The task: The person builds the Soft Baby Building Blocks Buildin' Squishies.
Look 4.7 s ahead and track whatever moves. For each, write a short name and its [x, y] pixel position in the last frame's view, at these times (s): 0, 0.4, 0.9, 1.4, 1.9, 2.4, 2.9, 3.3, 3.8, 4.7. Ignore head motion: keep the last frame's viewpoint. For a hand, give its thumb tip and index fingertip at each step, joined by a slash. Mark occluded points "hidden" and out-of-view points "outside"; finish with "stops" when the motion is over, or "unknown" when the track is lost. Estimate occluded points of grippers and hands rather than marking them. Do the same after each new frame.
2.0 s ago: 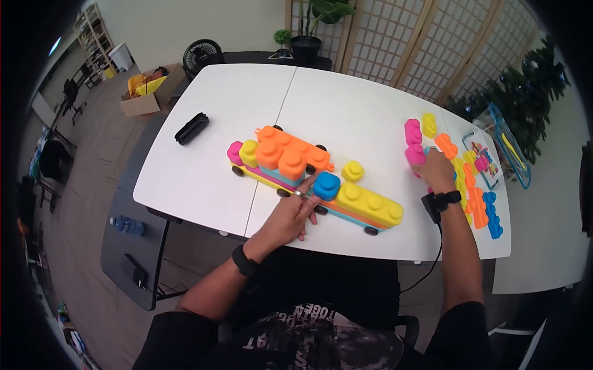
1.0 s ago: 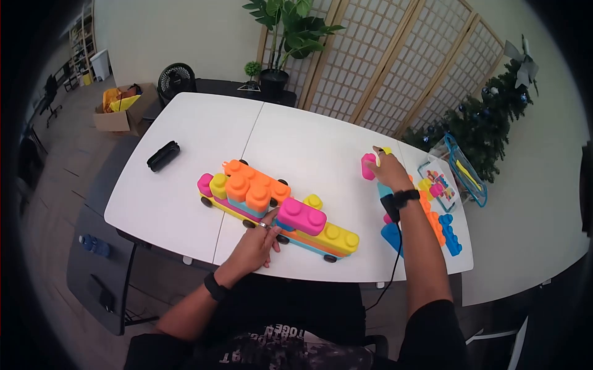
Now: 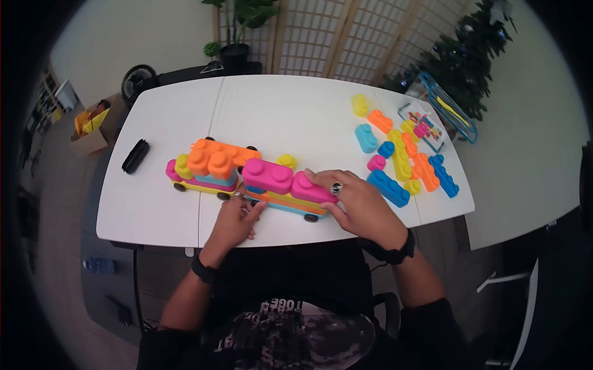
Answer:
long yellow four-stud block: [399, 154] [399, 154] [412, 140] [341, 144] [339, 148] [334, 141] stops
long blue four-stud block: [444, 176] [444, 176] [444, 176] [444, 176] [444, 176] [446, 174] [449, 158] [306, 166] [286, 167] [275, 178]
left hand: [266, 204]/[252, 186] [265, 206]/[252, 186] [267, 207]/[252, 190] [267, 207]/[251, 186] [264, 206]/[246, 186] [257, 201]/[243, 181] [261, 204]/[250, 188] [266, 203]/[251, 181] [266, 201]/[250, 187] [245, 204]/[239, 195]
right hand: [325, 206]/[311, 175] [404, 171]/[415, 165] [418, 163]/[425, 155] [371, 179]/[365, 137] [347, 167]/[355, 142] [419, 159]/[423, 148] [454, 177]/[462, 162] [333, 194]/[315, 158] [329, 198]/[291, 164] [422, 185]/[420, 171]

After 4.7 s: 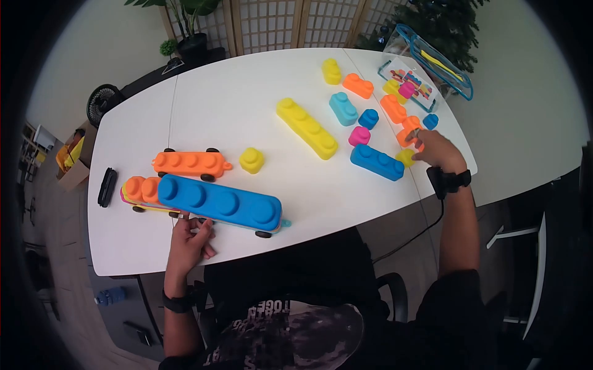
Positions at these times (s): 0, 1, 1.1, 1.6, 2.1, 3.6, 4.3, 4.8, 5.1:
pink two-stud block: [207, 199] [207, 199] [207, 199] [207, 199] [207, 199] [207, 199] [187, 190] [179, 185] [180, 187]
pink two-stud block: [267, 203] [267, 203] [267, 203] [267, 203] [267, 203] [267, 203] [240, 208] [227, 201] [223, 201]
long blue four-stud block: [220, 203] [220, 203] [220, 203] [220, 203] [220, 203] [220, 203] [215, 180] [201, 173] [198, 173]
orange single-stud block: [405, 138] [258, 119] [173, 162] [155, 188] [156, 185] [207, 165] [181, 136] [166, 131] [163, 133]
orange wheeled base: [190, 164] [190, 164] [190, 164] [190, 164] [190, 164] [177, 156] [318, 152] [292, 213] [287, 217]
block train car with teal wheeled base: [236, 227] [236, 227] [236, 227] [236, 227] [236, 227] [236, 227] [224, 207] [218, 205] [213, 205]
block train car with yellow wheeled base: [145, 196] [145, 196] [145, 196] [145, 196] [145, 196] [145, 196] [140, 196] [137, 176] [137, 176]
left hand: [207, 221]/[201, 210] [214, 224]/[194, 202] [214, 225]/[191, 200] [211, 224]/[194, 198] [210, 224]/[194, 203] [210, 221]/[203, 219] [201, 204]/[192, 188] [193, 194]/[188, 190] [192, 194]/[187, 189]
right hand: [415, 159]/[410, 142] [273, 146]/[230, 102] [179, 189]/[146, 150] [157, 210]/[142, 180] [158, 211]/[149, 176] [197, 166]/[196, 145] [360, 150]/[324, 132] [327, 220]/[300, 196] [317, 228]/[294, 204]

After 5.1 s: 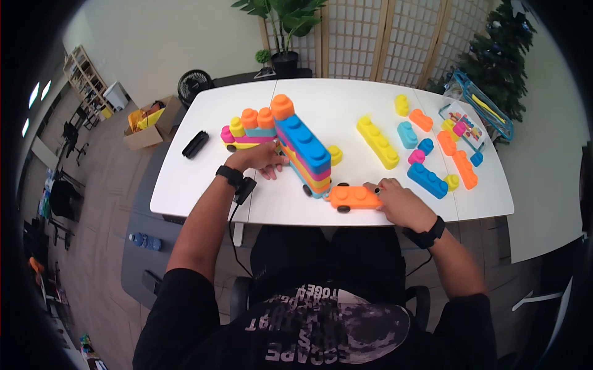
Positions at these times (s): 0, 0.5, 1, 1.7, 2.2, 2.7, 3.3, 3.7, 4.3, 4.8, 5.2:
pink two-stud block: [313, 170] [307, 171] [301, 172] [296, 165] [293, 156] [299, 152] stops
long blue four-stud block: [303, 142] [297, 141] [291, 142] [288, 135] [287, 128] [293, 123] stops
orange single-stud block: [282, 107] [280, 105] [278, 104] [280, 99] [279, 92] [285, 88] stops
orange wheeled base: [359, 197] [356, 198] [353, 200] [342, 194] [340, 190] stops
blue three-stud block: [427, 180] [427, 180] [427, 180] [427, 180] [427, 180] [427, 180] [427, 180] [427, 180] [354, 168] [328, 179] [333, 176]
left hand: [289, 159]/[283, 158] [284, 152]/[284, 152] [288, 174]/[286, 155] [301, 196]/[292, 163] [289, 183]/[285, 164] [272, 224]/[269, 181] [269, 225]/[261, 182] [271, 226]/[263, 175] [273, 227]/[269, 174] [275, 229]/[280, 175] [271, 227]/[284, 173]
right hand: [381, 208]/[368, 184] [374, 207]/[360, 183] [364, 210]/[354, 185] [359, 207]/[342, 180] [356, 208]/[361, 177] [408, 221]/[416, 201] [439, 193]/[446, 182] [446, 179]/[451, 165] [365, 179]/[357, 153] [340, 194]/[327, 169] [344, 190]/[334, 175]

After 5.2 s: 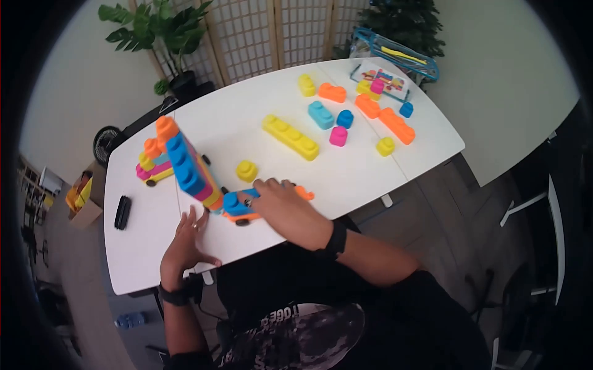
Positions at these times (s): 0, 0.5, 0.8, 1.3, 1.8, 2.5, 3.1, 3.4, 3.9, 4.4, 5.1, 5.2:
yellow single-stud block: [385, 146] [385, 146] [385, 146] [385, 146] [385, 146] [385, 146] [385, 146] [385, 146] [385, 146] [383, 145] [332, 169] [310, 180]
left hand: [216, 270]/[205, 211] [217, 269]/[207, 209] [217, 268]/[206, 208] [219, 268]/[203, 205] [221, 239]/[201, 202] [210, 204]/[206, 196] stops
right hand: [265, 210]/[248, 198] [261, 205]/[244, 189] [269, 200]/[234, 182] [271, 203]/[235, 184] [275, 205]/[238, 186] [277, 205]/[239, 187] [274, 204]/[238, 184] [274, 206]/[237, 185] [270, 205]/[234, 181] [384, 145]/[382, 128] [334, 185]/[324, 158] [314, 196]/[304, 169]

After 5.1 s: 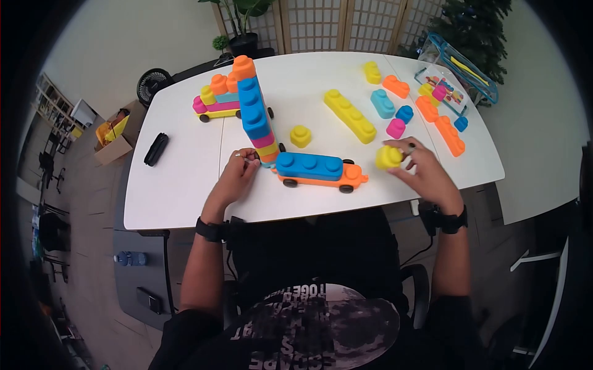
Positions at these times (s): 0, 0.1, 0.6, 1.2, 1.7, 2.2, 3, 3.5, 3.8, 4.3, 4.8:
yellow single-stud block: [389, 158] [366, 163] [354, 170] stops
right hand: [390, 173]/[387, 145] [369, 179]/[366, 150] [356, 183]/[358, 168] [358, 185]/[356, 158] [362, 194]/[367, 149] [373, 188]/[377, 163] [376, 192]/[378, 162] [406, 163]/[406, 148] [436, 123]/[441, 113] [454, 133]/[464, 123] [448, 137]/[460, 128]

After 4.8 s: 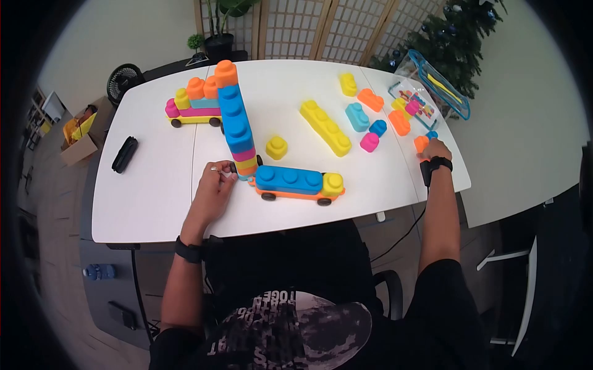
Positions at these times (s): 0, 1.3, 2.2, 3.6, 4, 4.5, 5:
orange two-stud block: [399, 122] [271, 172] [278, 172] stops
orange two-stud block: [371, 100] [371, 100] [374, 99] [327, 178] stops
right hand: [418, 151]/[430, 142] [282, 187]/[263, 155] [382, 105]/[382, 95] [347, 198]/[330, 171] [335, 195]/[331, 169] [339, 198]/[330, 169] [329, 196]/[328, 168]

